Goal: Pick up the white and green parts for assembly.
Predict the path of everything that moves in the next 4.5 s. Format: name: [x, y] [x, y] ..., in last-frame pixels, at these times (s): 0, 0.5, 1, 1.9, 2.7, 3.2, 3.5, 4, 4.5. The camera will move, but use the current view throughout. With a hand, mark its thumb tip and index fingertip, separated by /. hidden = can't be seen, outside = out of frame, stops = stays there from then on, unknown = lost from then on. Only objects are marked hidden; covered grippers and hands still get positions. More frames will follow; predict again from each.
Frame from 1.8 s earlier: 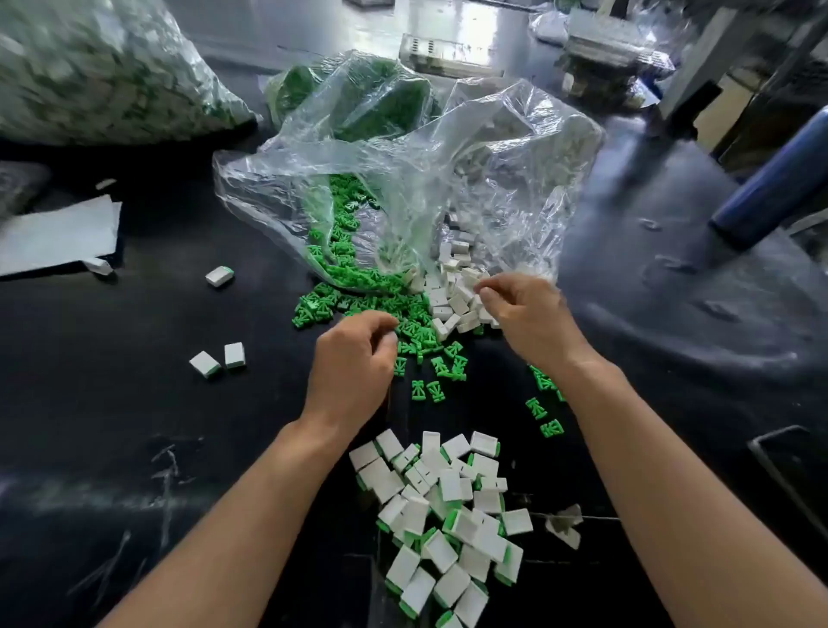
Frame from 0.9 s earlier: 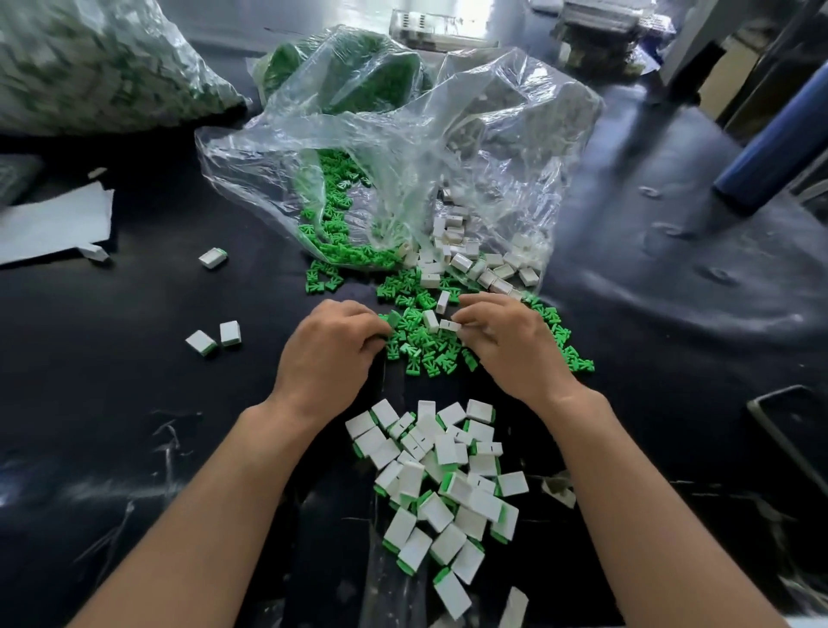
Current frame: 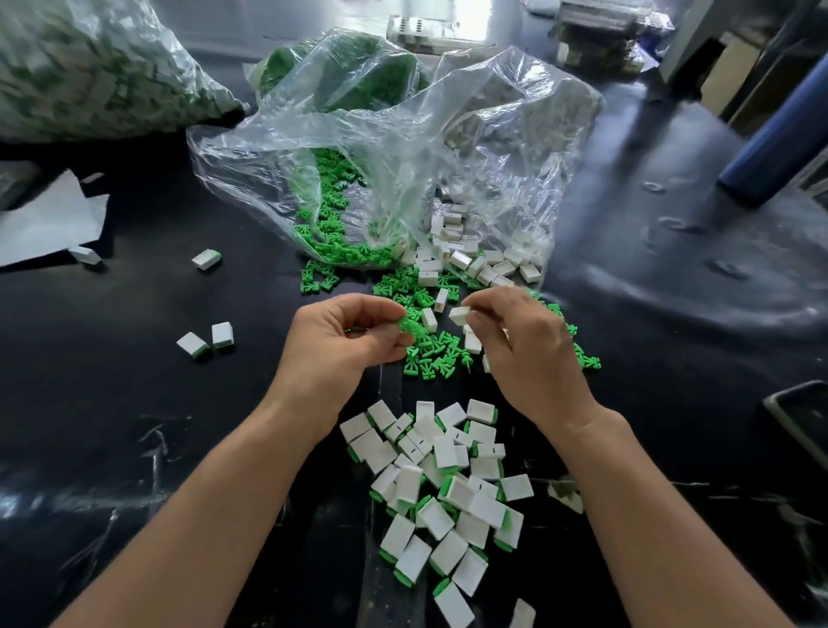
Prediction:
white plastic housing: [459, 315] [441, 319] [430, 337] [420, 333] [433, 334] [433, 339] [435, 339] [433, 339] [428, 336]
green plastic clip: [406, 326] [415, 321] [426, 327] [442, 321] [447, 317] [441, 328] stops
left hand: [397, 331]/[405, 317] [403, 323]/[421, 312] [421, 336]/[430, 322] [435, 350]/[431, 309] [441, 348]/[442, 325] [443, 349]/[446, 327] [445, 348]/[447, 330] [440, 350]/[445, 336] [452, 347]/[448, 330]
right hand: [467, 310]/[461, 301] [450, 305]/[431, 294] [432, 326]/[426, 315] [442, 316]/[445, 321] [447, 314]/[441, 301] [437, 317]/[437, 307] [434, 318]/[439, 312] [431, 325]/[435, 322] [444, 316]/[435, 329]

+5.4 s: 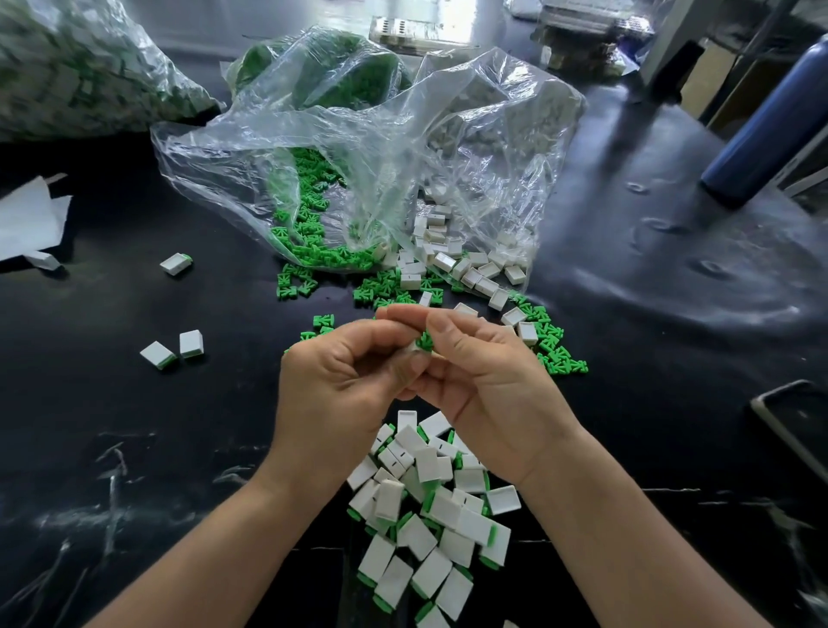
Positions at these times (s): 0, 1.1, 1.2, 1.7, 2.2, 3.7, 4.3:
left hand: [440, 355]/[431, 340] [432, 360]/[437, 334] [425, 355]/[437, 339] [446, 361]/[439, 340] [433, 358]/[436, 334] [442, 361]/[448, 356] [440, 357]/[449, 357]
right hand: [424, 321]/[378, 320] [434, 312]/[411, 370] [423, 312]/[410, 380] [434, 317]/[411, 387] [422, 311]/[421, 379] [404, 329]/[441, 396] [408, 313]/[449, 400]

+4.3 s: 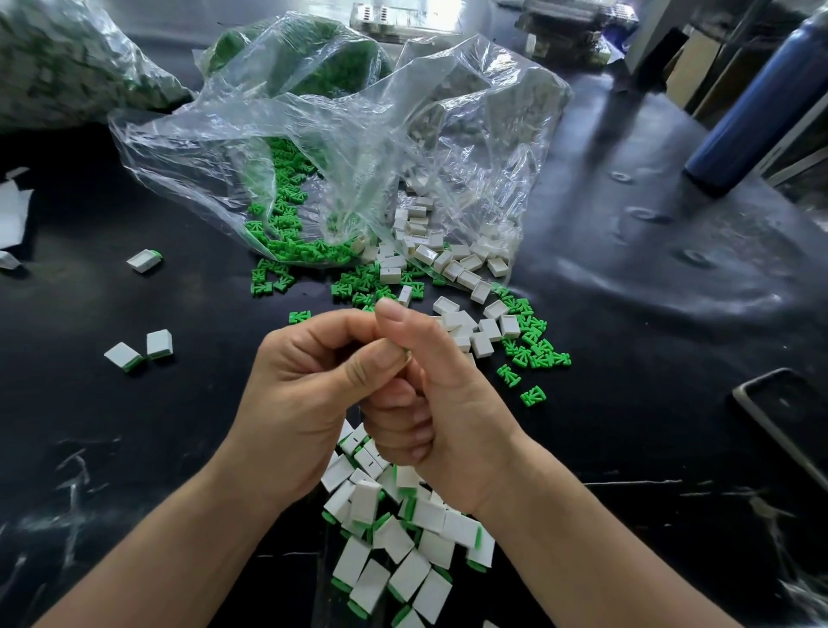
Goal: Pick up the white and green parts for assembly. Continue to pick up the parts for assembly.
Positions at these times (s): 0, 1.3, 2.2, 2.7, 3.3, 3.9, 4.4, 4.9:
white plastic housing: hidden [392, 354] [394, 354] hidden hidden [398, 352] [392, 345] [389, 436]
green plastic clip: hidden [400, 347] [391, 339] hidden hidden [399, 334] [396, 324] [387, 430]
left hand: [406, 354]/[419, 354] [412, 375]/[432, 356] [392, 362]/[421, 342] [388, 358]/[409, 374] [386, 365]/[401, 388] [394, 348]/[421, 375] [391, 342]/[404, 372] [342, 321]/[355, 332]
right hand: [376, 308]/[421, 398] [381, 296]/[377, 407] [385, 304]/[368, 404] [372, 312]/[374, 406] [370, 329]/[346, 394] [401, 299]/[388, 407] [380, 338]/[370, 330] [371, 442]/[371, 433]

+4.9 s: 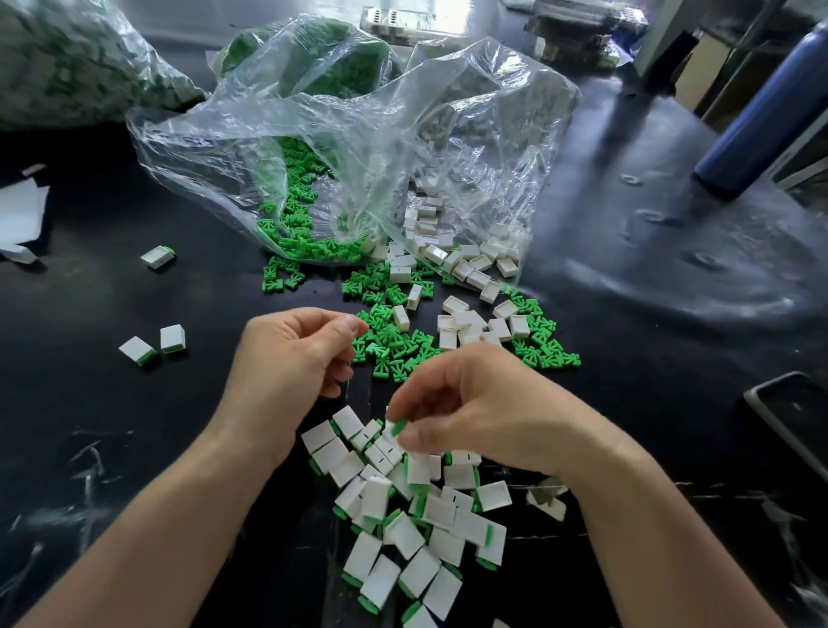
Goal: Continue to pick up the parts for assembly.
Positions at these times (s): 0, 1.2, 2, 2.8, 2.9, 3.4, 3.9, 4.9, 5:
white plastic housing: [401, 433] [423, 466] stops
white plastic housing: [468, 337] [464, 340] [426, 355] [396, 334] [400, 336] [401, 343] [398, 343] hidden hidden
green plastic clip: hidden [385, 363] [427, 369] [436, 311] [429, 316] [422, 330] [416, 336] [408, 363] [406, 368]
left hand: [353, 318]/[366, 329] [384, 372]/[394, 342] [425, 382]/[428, 369] [394, 349]/[406, 322] [397, 351]/[409, 326] [409, 356]/[423, 327] [416, 356]/[415, 341] [407, 369]/[413, 396] [406, 373]/[409, 403]
right hand: [383, 438]/[383, 429] [456, 366]/[467, 345] [423, 361]/[412, 327] [428, 319]/[428, 300] [421, 323]/[417, 308] [420, 325]/[405, 304] [410, 336]/[399, 321] [407, 363]/[393, 356] [407, 369]/[393, 360]

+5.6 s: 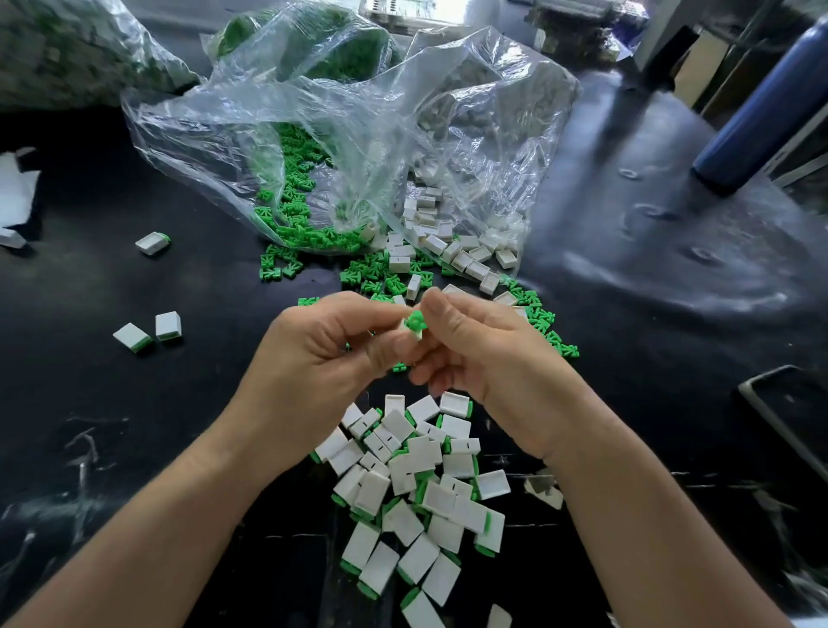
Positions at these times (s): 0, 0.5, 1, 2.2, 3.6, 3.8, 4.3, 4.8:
white plastic housing: [414, 333] hidden hidden [403, 363] [408, 353] [412, 345] [423, 341] [432, 350]
green plastic clip: [414, 321] [417, 338] [411, 344] hidden [406, 336] [415, 326] [424, 325] [436, 352]
left hand: [432, 343]/[445, 318] [424, 355]/[443, 331] [415, 351]/[440, 340] [400, 361]/[430, 354] [402, 353]/[432, 346] [411, 348]/[438, 322] [392, 344]/[412, 309] [381, 333]/[400, 317]
right hand: [424, 303]/[399, 339] [418, 299]/[366, 380] [407, 306]/[357, 372] [391, 315]/[365, 362] [396, 302]/[376, 375] [413, 290]/[384, 376] [411, 312]/[402, 368] [432, 335]/[416, 353]

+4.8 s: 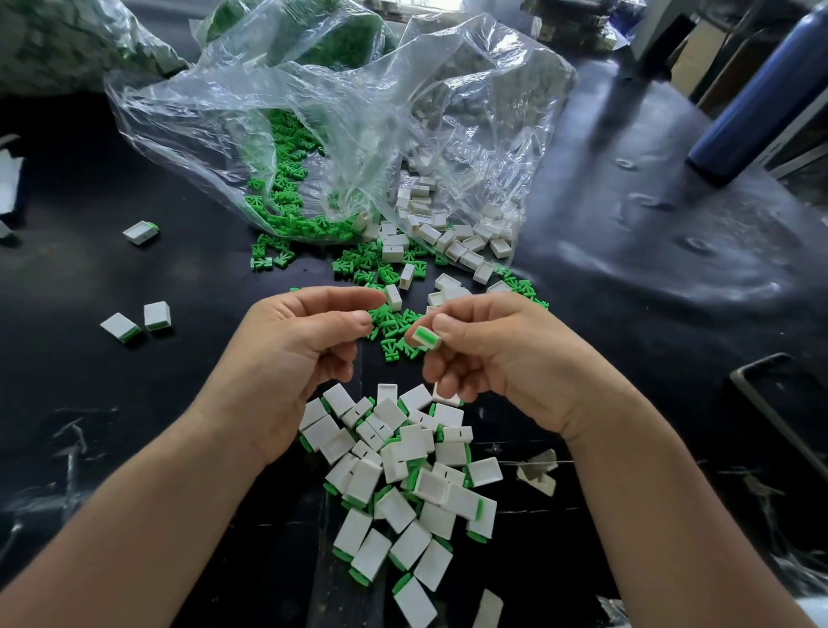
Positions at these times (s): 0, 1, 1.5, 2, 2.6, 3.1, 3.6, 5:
white plastic housing: [424, 338] [465, 558] stops
green plastic clip: [428, 341] [470, 582] stops
white plastic housing: hidden [446, 340] [387, 338] [376, 326] [377, 326] [388, 331] [388, 320] [387, 348]
green plastic clip: hidden hidden hidden [417, 343] [409, 331] [424, 303] [410, 301] hidden
left hand: [373, 322]/[391, 305] [378, 330]/[402, 318] [405, 341]/[411, 320] [379, 317]/[385, 309] [385, 335]/[395, 311] [402, 347]/[405, 327] [407, 341]/[420, 312] [408, 358]/[410, 352]
right hand: [424, 323]/[408, 342] [430, 332]/[428, 325] [391, 334]/[387, 322] [406, 351]/[399, 324] [409, 323]/[401, 318] [418, 292]/[412, 290] [401, 300]/[395, 289] [391, 338]/[382, 332]

